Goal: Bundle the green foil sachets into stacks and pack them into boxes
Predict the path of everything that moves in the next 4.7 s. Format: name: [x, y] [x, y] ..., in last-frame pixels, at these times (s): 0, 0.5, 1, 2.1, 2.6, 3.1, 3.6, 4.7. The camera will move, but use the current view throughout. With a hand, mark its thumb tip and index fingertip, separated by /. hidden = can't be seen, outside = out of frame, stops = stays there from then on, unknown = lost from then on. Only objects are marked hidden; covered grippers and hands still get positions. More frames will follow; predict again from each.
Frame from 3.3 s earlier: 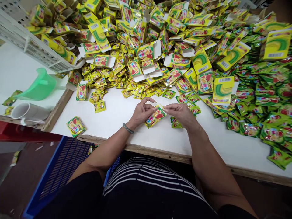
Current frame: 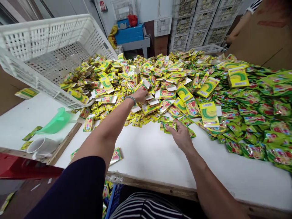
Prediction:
yellow-green printed box: hidden [155, 112] [157, 134] [158, 144] [156, 137] [157, 140] [157, 138] [155, 139]
green foil sachet: [169, 127] [174, 124] [167, 132] [162, 133] hidden hidden hidden hidden
right hand: [166, 124]/[169, 125] [171, 122]/[173, 122] [165, 131]/[165, 129] [161, 129]/[164, 128] [160, 129]/[161, 126] unknown

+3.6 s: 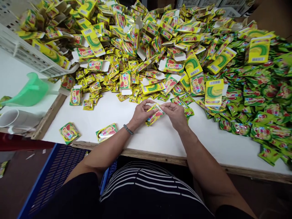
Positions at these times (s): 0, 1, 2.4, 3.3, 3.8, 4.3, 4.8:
yellow-green printed box: [154, 116] [152, 116] [101, 114] stops
yellow-green printed box: [153, 88] [153, 88] [153, 88] [153, 88] [157, 87] [159, 107] [156, 113]
yellow foil sachet: hidden hidden [148, 105] [156, 107] hidden hidden hidden
green foil sachet: [188, 113] [188, 113] [166, 110] [160, 111] [171, 102] [177, 100] [167, 104]
left hand: [161, 111]/[154, 104] [157, 107]/[155, 105] [147, 103]/[147, 102] [158, 108]/[152, 107] [157, 95]/[154, 87] [161, 106]/[158, 102] [161, 110]/[157, 106]
right hand: [159, 107]/[160, 107] [157, 108]/[153, 110] [163, 111]/[166, 103] [160, 108]/[164, 101] [166, 101]/[170, 100] [173, 99]/[173, 98] [165, 104]/[169, 103]

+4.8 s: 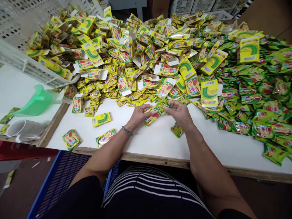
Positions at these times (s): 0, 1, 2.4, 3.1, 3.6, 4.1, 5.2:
yellow-green printed box: [152, 117] [152, 111] [148, 119] [105, 127] stops
green foil sachet: [177, 130] [177, 130] [177, 130] [176, 136] [163, 117] [164, 112] [161, 112]
yellow foil sachet: hidden hidden hidden hidden [131, 106] [154, 109] [157, 114]
left hand: [157, 113]/[154, 109] [156, 109]/[152, 101] [153, 109]/[149, 105] [114, 113]/[112, 110] [131, 111]/[130, 102] [158, 114]/[156, 107] [160, 115]/[155, 107]
right hand: [161, 108]/[165, 106] [158, 109]/[157, 108] [155, 113]/[150, 108] [172, 133]/[173, 126] [163, 110]/[166, 110] [163, 108]/[165, 103] [157, 111]/[159, 112]

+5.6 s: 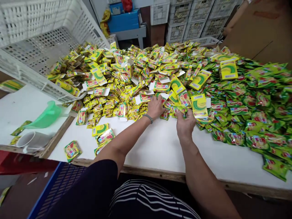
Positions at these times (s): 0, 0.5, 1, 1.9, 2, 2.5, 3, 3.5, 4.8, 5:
yellow-green printed box: [162, 99] [153, 121] [151, 124] [152, 129] [151, 129] [147, 131] stops
green foil sachet: [178, 112] [171, 115] [164, 120] [160, 118] [159, 118] [157, 122] hidden hidden hidden hidden
left hand: [167, 108]/[161, 98] [152, 129]/[149, 118] [152, 132]/[152, 119] [159, 131]/[155, 123] [158, 129]/[153, 121] [155, 128]/[153, 123] [155, 127]/[153, 121] [154, 125]/[151, 120] [153, 123]/[148, 118] [152, 123]/[149, 118]
right hand: [177, 109]/[180, 108] [168, 112]/[170, 115] [164, 119]/[165, 118] [158, 117]/[164, 117] [158, 117]/[164, 119] [157, 120]/[161, 123] [154, 120]/[153, 127] [152, 122]/[151, 126] [154, 121]/[154, 120] [155, 123]/[155, 122]

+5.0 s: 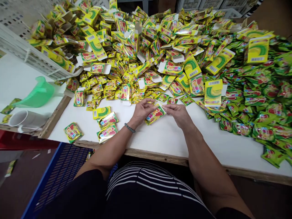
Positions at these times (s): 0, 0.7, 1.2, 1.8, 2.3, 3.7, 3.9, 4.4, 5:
yellow-green printed box: [155, 115] [153, 115] [148, 115] [109, 133] stops
yellow-green printed box: [126, 92] [126, 92] [126, 92] [126, 92] [129, 94] [150, 113] [150, 116] stops
yellow foil sachet: hidden hidden hidden hidden hidden [167, 100] [161, 105] [161, 110] [163, 112]
left hand: [160, 108]/[155, 103] [159, 108]/[159, 105] [156, 103]/[154, 103] [114, 140]/[116, 123] [132, 103]/[126, 92] [154, 109]/[147, 106] [156, 111]/[151, 108] [158, 113]/[153, 110] [159, 113]/[155, 111]
right hand: [162, 109]/[161, 107] [162, 109]/[160, 109] [155, 112]/[153, 107] [160, 109]/[159, 107] [154, 110]/[152, 103] [167, 100]/[169, 97] [164, 104]/[164, 101] [160, 112]/[160, 111] [162, 109]/[162, 111]

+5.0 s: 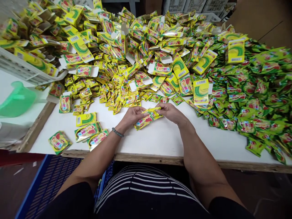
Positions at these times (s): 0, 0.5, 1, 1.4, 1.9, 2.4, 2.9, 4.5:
yellow-green printed box: [143, 121] [142, 120] [141, 121] [140, 122] [136, 119] [139, 120] [128, 116] [141, 121]
yellow foil sachet: [155, 113] [152, 109] [151, 111] [150, 114] [127, 134] [127, 134] [127, 134] hidden
green foil sachet: [164, 100] [164, 101] [159, 104] [153, 108] [157, 107] [151, 108] [139, 102] [149, 110]
left hand: [151, 115]/[147, 113] [149, 113]/[144, 112] [148, 114]/[142, 112] [148, 116]/[145, 112] [145, 114]/[142, 109] [146, 112]/[144, 108] [137, 107]/[135, 102] [147, 115]/[147, 110]
right hand: [154, 111]/[154, 113] [163, 101]/[166, 98] unknown

